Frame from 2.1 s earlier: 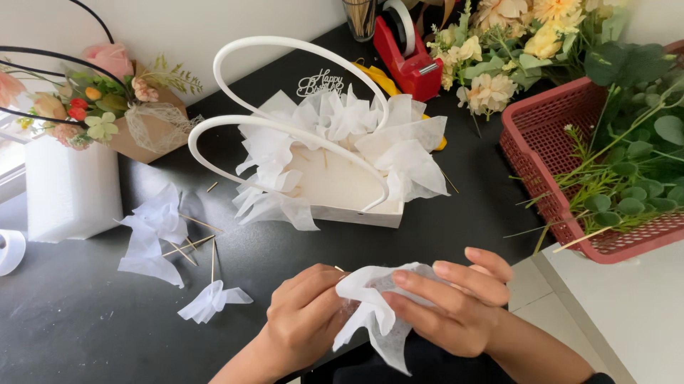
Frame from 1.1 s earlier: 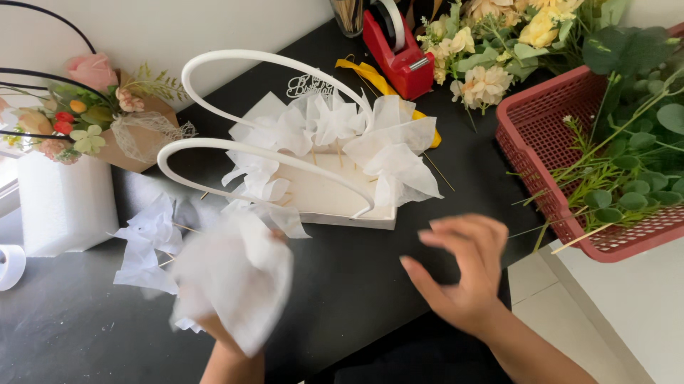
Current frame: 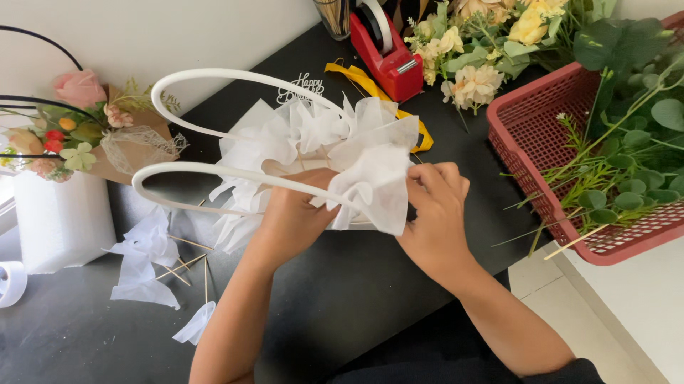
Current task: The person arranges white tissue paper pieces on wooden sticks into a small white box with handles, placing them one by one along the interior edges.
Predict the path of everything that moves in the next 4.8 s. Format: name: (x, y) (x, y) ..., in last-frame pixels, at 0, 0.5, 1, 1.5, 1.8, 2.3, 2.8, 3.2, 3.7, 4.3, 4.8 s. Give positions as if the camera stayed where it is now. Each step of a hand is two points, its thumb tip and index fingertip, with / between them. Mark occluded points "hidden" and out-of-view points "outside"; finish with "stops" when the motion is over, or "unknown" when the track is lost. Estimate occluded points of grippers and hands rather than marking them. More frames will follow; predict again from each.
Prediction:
white box with handles: (318, 187) (322, 181) (318, 178) stops
white tissue paper on a stick: (374, 190) (400, 193) (399, 190) (402, 201) (394, 200) (387, 201) (381, 199) (382, 200) (378, 198) (388, 197) (384, 206)
left hand: (350, 192)/(347, 198) (371, 190)/(369, 201) (372, 187)/(368, 199) (367, 195)/(366, 203) (365, 196)/(372, 203) (359, 205)/(364, 211) (355, 202)/(341, 213) (358, 200)/(342, 213) (342, 202)/(346, 207) (355, 194)/(367, 201) (357, 201)/(361, 207)
right hand: (390, 198)/(393, 198) (397, 191)/(407, 193) (367, 251)/(403, 176) (354, 230)/(387, 155) (353, 229)/(385, 153) (353, 233)/(381, 151) (354, 237)/(377, 152) (359, 243)/(378, 154) (392, 240)/(423, 189) (362, 240)/(361, 179) (356, 238)/(358, 172)

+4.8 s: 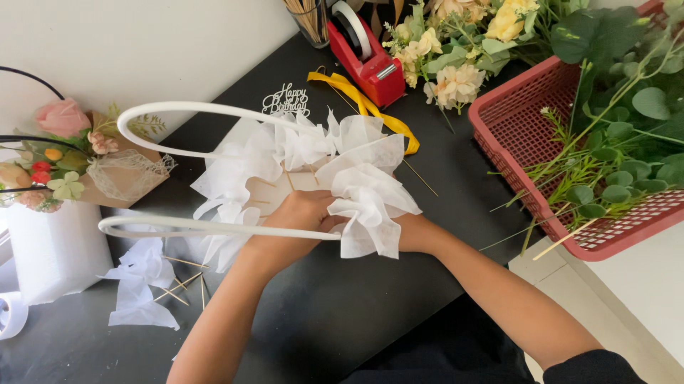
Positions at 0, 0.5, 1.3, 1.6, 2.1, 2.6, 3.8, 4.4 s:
white tissue paper on a stick: (369, 215) (366, 214) (387, 216) (381, 216) (377, 217) (371, 215) (370, 211) (366, 207)
left hand: (341, 212)/(345, 218) (351, 216)/(347, 224) (351, 213)/(347, 221) (348, 218)/(338, 223) (343, 220)/(332, 225) (345, 217)/(343, 218) (350, 218)/(341, 219) (349, 220)/(350, 208)
right hand: (345, 248)/(343, 181) (338, 242)/(341, 171) (349, 246)/(360, 165) (338, 238)/(353, 155) (336, 237)/(357, 149) (345, 244)/(372, 149) (371, 252)/(421, 154) (384, 206)/(386, 211)

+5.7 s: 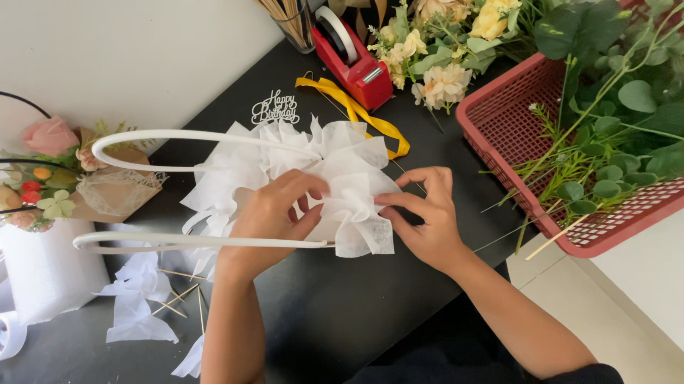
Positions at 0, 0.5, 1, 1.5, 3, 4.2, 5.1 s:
white box with handles: (289, 195) (289, 195) (289, 195) (289, 195) (289, 195) (289, 195) (280, 220)
white tissue paper on a stick: (137, 283) (137, 283) (137, 283) (137, 283) (137, 283) (137, 283) (127, 268)
left hand: (319, 207)/(333, 190) (327, 200)/(343, 198) (346, 213)/(338, 199) (339, 215)/(339, 210) (339, 215)/(348, 193) (150, 290)/(173, 291) (173, 270)/(163, 281)
right hand: (381, 205)/(378, 196) (384, 204)/(374, 202) (376, 230)/(392, 210) (387, 208)/(377, 208) (382, 204)/(379, 191) (412, 201)/(406, 190) (366, 254)/(389, 190)

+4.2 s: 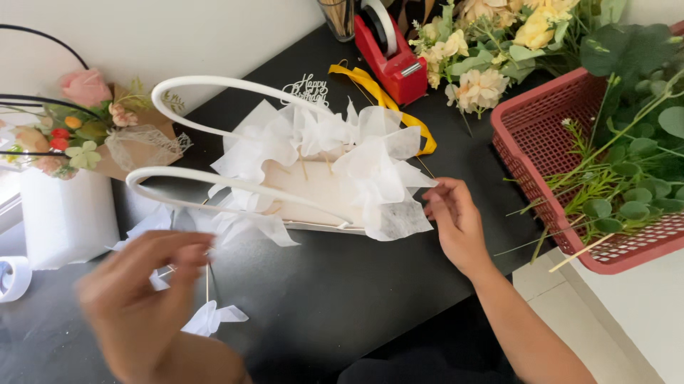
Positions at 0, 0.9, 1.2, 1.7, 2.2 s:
white box with handles: (312, 190) (305, 195) (304, 196) (296, 200) (284, 195)
white tissue paper on a stick: (144, 229) (139, 228) (121, 216) (130, 284) (325, 294)
left hand: (185, 238)/(205, 242) (184, 236)/(172, 246) (141, 233)/(147, 237) (174, 276)/(166, 275) (286, 286)/(285, 276)
right hand: (435, 196)/(430, 185) (382, 243)/(411, 184) (384, 245)/(410, 189) (369, 246)/(407, 187) (386, 253)/(408, 179)

